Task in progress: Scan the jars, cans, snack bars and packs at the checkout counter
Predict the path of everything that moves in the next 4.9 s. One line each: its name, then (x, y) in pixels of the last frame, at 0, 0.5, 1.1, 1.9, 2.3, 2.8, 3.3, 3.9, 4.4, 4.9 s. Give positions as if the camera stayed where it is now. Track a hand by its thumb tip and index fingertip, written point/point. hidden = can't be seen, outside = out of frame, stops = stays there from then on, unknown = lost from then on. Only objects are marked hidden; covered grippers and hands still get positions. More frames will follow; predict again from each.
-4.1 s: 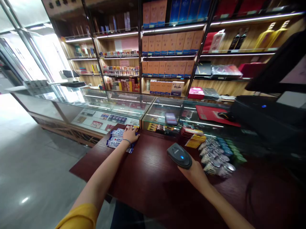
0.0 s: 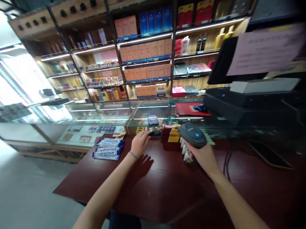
gray barcode scanner: (192, 134) (159, 150) (155, 159) (157, 155) (157, 155) (178, 146) (206, 135) (185, 140) (154, 158) (150, 164)
blue and white snack bar: hidden hidden (111, 159) (140, 143) (141, 145) (159, 150) (171, 144) stops
left hand: (149, 137)/(151, 133) (111, 148)/(115, 142) (109, 149)/(114, 145) (140, 147)/(139, 143) (140, 145)/(141, 142) (155, 152)/(160, 150) (166, 147)/(171, 145) (144, 148)/(149, 144) (106, 155)/(110, 150) (105, 156)/(109, 152)
right hand: (184, 142)/(188, 146) (155, 158)/(157, 152) (153, 166)/(153, 156) (158, 162)/(159, 152) (158, 162)/(159, 154) unknown

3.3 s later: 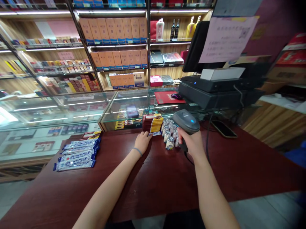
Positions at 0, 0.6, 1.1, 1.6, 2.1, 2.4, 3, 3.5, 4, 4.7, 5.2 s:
gray barcode scanner: (186, 122) (167, 129) (137, 153) (133, 160) (137, 155) (144, 148) (140, 151) (143, 147) (165, 151) (169, 154) (151, 159)
blue and white snack bar: (75, 167) (75, 167) (75, 167) (77, 167) (81, 149) (110, 137) (119, 142) (123, 136) (147, 137) (153, 135) (152, 136)
left hand: (149, 138)/(153, 135) (125, 144)/(130, 139) (75, 163)/(81, 155) (75, 163)/(81, 158) (85, 147)/(87, 144) (107, 133)/(112, 134) (120, 141)/(122, 140) (122, 141)/(123, 135) (146, 140)/(150, 139) (148, 140)/(153, 135) (106, 149)/(111, 141)
right hand: (177, 127)/(180, 136) (160, 136)/(162, 138) (137, 160)/(136, 151) (136, 166)/(133, 160) (139, 161)/(137, 155) (144, 155)/(144, 146) (140, 158)/(142, 153) (146, 155)/(147, 146) (167, 160)/(167, 146) (172, 162)/(174, 158) (159, 163)/(156, 156)

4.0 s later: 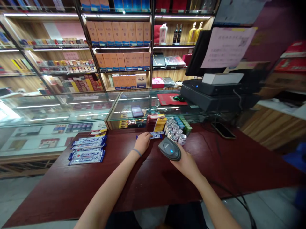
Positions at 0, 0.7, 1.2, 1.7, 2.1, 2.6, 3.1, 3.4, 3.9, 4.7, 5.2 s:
gray barcode scanner: (169, 149) (172, 152) (155, 156) (142, 166) (142, 168) (146, 166) (147, 163) (146, 164) (152, 160) (156, 158) (157, 157)
blue and white snack bar: (85, 161) (85, 161) (85, 161) (85, 161) (86, 160) (113, 143) (129, 144) (130, 143) (135, 138) (155, 136) (156, 137)
left hand: (150, 139)/(153, 138) (152, 138)/(156, 134) (113, 145)/(118, 138) (88, 161)/(93, 154) (91, 160)/(94, 158) (110, 135)/(115, 137) (131, 146)/(131, 138) (132, 146)/(132, 139) (133, 143)/(135, 134) (152, 139)/(156, 138) (150, 141)/(154, 137)
right hand: (171, 157)/(171, 145) (175, 159)/(177, 155) (164, 159)/(160, 152) (149, 166)/(145, 160) (149, 167)/(145, 162) (153, 164)/(147, 159) (154, 165)/(151, 156) (153, 166)/(150, 159) (158, 161)/(156, 155) (162, 158)/(161, 154) (163, 158)/(162, 152)

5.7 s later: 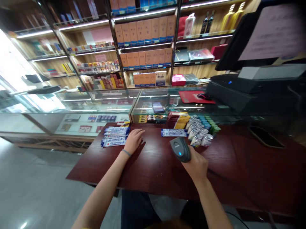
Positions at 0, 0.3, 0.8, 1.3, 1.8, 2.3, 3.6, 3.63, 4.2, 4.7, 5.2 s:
gray barcode scanner: (180, 149) (178, 149) (178, 150) (186, 148) (188, 152) (190, 153) (201, 149) (201, 149) (192, 154) (190, 154) (183, 155)
blue and white snack bar: (113, 144) (113, 144) (116, 144) (149, 135) (163, 136) (166, 133) (172, 137) (172, 137) (175, 137) stops
blue and white snack bar: hidden hidden hidden (115, 141) (115, 141) (115, 141) (115, 141) (115, 141) (116, 140) (123, 137) (159, 138)
left hand: (142, 137)/(146, 132) (119, 143)/(121, 138) (117, 145)/(119, 144) (148, 133)/(150, 136) (164, 135)/(164, 137) (168, 133)/(170, 131) (169, 137)/(171, 134) (167, 136)/(169, 133) (115, 143)/(117, 139) (121, 140)/(123, 138) (159, 136)/(160, 136)
right hand: (185, 151)/(185, 147) (182, 151)/(183, 147) (180, 152)/(182, 147) (190, 152)/(190, 145) (194, 157)/(192, 150) (196, 157)/(194, 150) (206, 154)/(207, 149) (205, 154)/(206, 149) (196, 156)/(197, 151) (194, 157)/(193, 150) (190, 159)/(187, 149)

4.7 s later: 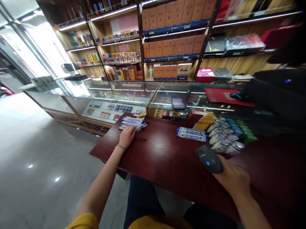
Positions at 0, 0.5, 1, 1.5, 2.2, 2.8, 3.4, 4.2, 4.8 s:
gray barcode scanner: (209, 159) (201, 159) (201, 158) (222, 157) (239, 157) (232, 156) (201, 157) (199, 159) (198, 159)
blue and white snack bar: (139, 128) (175, 135) (175, 137) (189, 135) (195, 139) stops
blue and white snack bar: hidden hidden hidden hidden hidden hidden (134, 124) (144, 122) (174, 138)
left hand: (137, 130)/(138, 129) (175, 133)/(176, 133) (176, 135)/(177, 135) (184, 136)/(189, 134) (191, 140)/(198, 139) (188, 139)/(192, 135) (136, 127)/(139, 122) (144, 124)/(146, 120) (177, 138)/(177, 136)
right hand: (214, 163)/(214, 155) (209, 165)/(207, 153) (210, 164)/(207, 155) (228, 162)/(230, 155) (242, 162)/(249, 160) (235, 161)/(243, 158) (209, 159)/(208, 152) (208, 162)/(204, 153) (205, 164)/(202, 154)

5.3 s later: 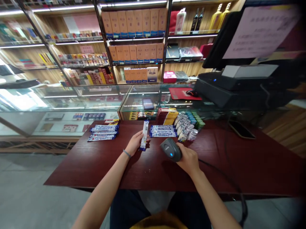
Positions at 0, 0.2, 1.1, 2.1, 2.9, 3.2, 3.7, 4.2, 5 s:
gray barcode scanner: (171, 149) (177, 146) (197, 141) (193, 141) (163, 152) (163, 153) (166, 150) (167, 151) (183, 145)
blue and white snack bar: (144, 135) (148, 130) (162, 136) (163, 133) stops
blue and white snack bar: hidden hidden hidden hidden (107, 134) (106, 136) (130, 131) (150, 137) (161, 133)
left hand: (146, 133)/(148, 133) (149, 133)/(151, 128) (161, 137)/(165, 136) (160, 133)/(163, 131) (105, 138)/(108, 131) (105, 138)/(109, 133) (128, 135)/(130, 129) (152, 136)/(152, 134) (157, 135)/(161, 132)
right hand: (178, 153)/(175, 144) (183, 149)/(182, 142) (197, 142)/(203, 140) (194, 143)/(199, 139) (171, 152)/(167, 146) (171, 153)/(166, 146) (174, 152)/(170, 144) (174, 154)/(171, 147) (188, 147)/(189, 141)

